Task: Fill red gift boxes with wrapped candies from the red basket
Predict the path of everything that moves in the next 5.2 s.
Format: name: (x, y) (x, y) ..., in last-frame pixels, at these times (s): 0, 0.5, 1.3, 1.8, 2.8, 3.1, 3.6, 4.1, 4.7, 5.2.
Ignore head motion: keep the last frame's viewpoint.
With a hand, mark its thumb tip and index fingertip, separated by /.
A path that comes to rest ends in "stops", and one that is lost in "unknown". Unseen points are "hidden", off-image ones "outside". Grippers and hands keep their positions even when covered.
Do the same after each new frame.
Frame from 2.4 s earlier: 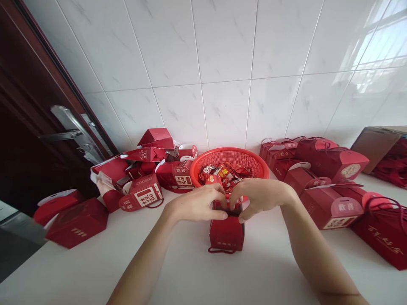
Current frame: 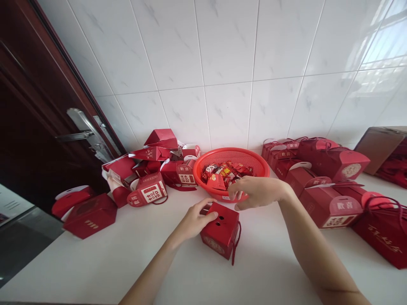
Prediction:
red gift box with round gold emblem: (220, 230) (216, 232) (219, 224) (221, 229) (232, 228) (232, 226) (234, 229) (235, 230) (267, 226) (375, 259)
left hand: (219, 213)/(218, 203) (214, 215)/(213, 207) (216, 207)/(213, 200) (210, 193)/(209, 191) (227, 203)/(226, 182) (225, 208)/(223, 196) (227, 215)/(227, 210) (233, 225)/(230, 214) outside outside
right hand: (237, 210)/(234, 205) (240, 224)/(241, 225) (243, 235)/(238, 232) (241, 206)/(234, 201) (221, 190)/(222, 182) (222, 195)/(222, 188) (225, 201)/(226, 193) (241, 216)/(229, 215) (267, 191)/(260, 192) (372, 205)/(367, 200)

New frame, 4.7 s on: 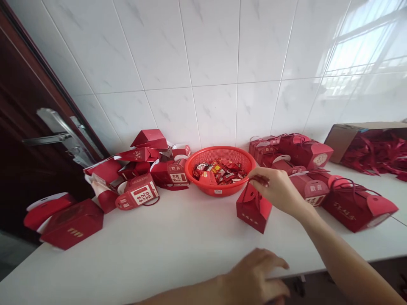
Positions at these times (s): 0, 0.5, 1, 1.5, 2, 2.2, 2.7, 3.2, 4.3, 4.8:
red gift box with round gold emblem: (254, 208) (332, 220) (334, 213) (326, 209) stops
red gift box with cream character label: (139, 193) (139, 193) (139, 193) (139, 193) (138, 194) (141, 194) (195, 194) (224, 207) (209, 217) (206, 217)
left hand: (285, 299)/(287, 296) outside outside (220, 212)/(225, 213) (123, 200)/(122, 195) (128, 202)/(130, 199) (179, 203)/(186, 206) (233, 222)/(233, 228) (209, 197)/(211, 206) (197, 198)/(201, 201)
right hand: (253, 180)/(248, 182) (331, 183)/(329, 180) (333, 183)/(331, 182) unknown

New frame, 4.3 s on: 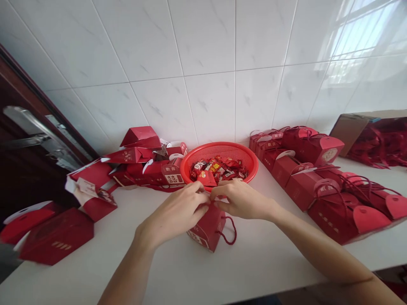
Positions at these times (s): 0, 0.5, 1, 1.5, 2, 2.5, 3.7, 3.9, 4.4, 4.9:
red gift box with cream character label: (209, 225) (206, 225) (215, 228) (220, 225) (224, 229) (221, 232) stops
left hand: (208, 204)/(210, 213) (195, 205)/(199, 208) (201, 210)/(203, 214) (205, 236)/(200, 212) (214, 246)/(203, 213) (216, 209)/(210, 204) (210, 182)/(202, 194) (209, 182)/(202, 194) (208, 185)/(202, 195) (213, 191)/(215, 181)
right hand: (218, 201)/(214, 205) (209, 215)/(208, 208) (226, 214)/(227, 211) (246, 235)/(232, 204) (257, 250)/(240, 216) (239, 198)/(242, 193) (227, 179)/(219, 178) (223, 172)/(217, 168) (223, 169)/(221, 165) (225, 169)/(224, 166)

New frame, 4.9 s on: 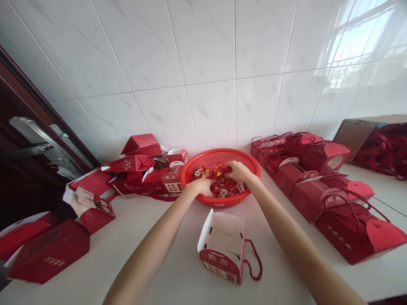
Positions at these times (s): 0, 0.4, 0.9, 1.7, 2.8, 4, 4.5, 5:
handful of wrapped candies: (227, 169) (226, 170) (226, 162) (227, 161) (231, 160) stops
left hand: (214, 200)/(216, 189) (213, 199)/(218, 192) (216, 196)/(218, 193) (218, 171)/(216, 164) (209, 170)/(211, 176) (210, 180)/(216, 174) (215, 179)/(215, 177) unknown
right hand: (227, 176)/(226, 174) (227, 173)/(224, 172) (230, 164)/(224, 154) (226, 163)/(228, 157) (227, 155)/(227, 156) (227, 156)/(228, 158) (226, 155)/(226, 155) (227, 155)/(229, 157)

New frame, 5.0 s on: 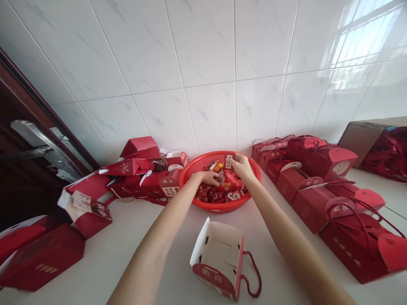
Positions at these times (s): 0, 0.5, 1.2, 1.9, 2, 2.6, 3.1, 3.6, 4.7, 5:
handful of wrapped candies: (229, 162) (229, 161) (227, 165) (219, 168) (218, 167) (223, 164) stops
right hand: (226, 159)/(228, 161) (226, 158)/(228, 160) (222, 158)/(226, 162) (218, 163)/(223, 168) (217, 164)/(223, 169) (222, 157)/(229, 163) stops

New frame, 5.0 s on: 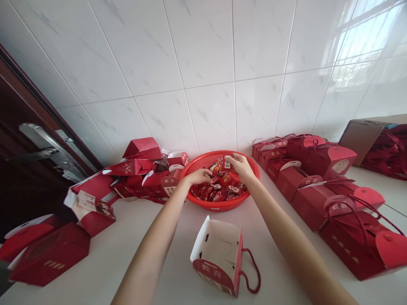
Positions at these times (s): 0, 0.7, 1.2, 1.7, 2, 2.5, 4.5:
red gift box with cream character label: (218, 257) (218, 257) (218, 257) (218, 257) (218, 257) (218, 257) (219, 247)
handful of wrapped candies: (225, 164) (224, 164) (221, 165) (219, 164) (220, 163) (215, 210) (217, 249)
left hand: (214, 182)/(214, 176) (216, 173)/(218, 172) (217, 170)/(218, 163) (218, 170)/(219, 164) (215, 167)/(215, 161) (219, 224)/(218, 218) unknown
right hand: (223, 156)/(229, 161) (223, 156)/(228, 161) (223, 156)/(227, 161) (220, 158)/(223, 159) (222, 155)/(222, 159) (215, 222)/(207, 218) (223, 225)/(214, 227)

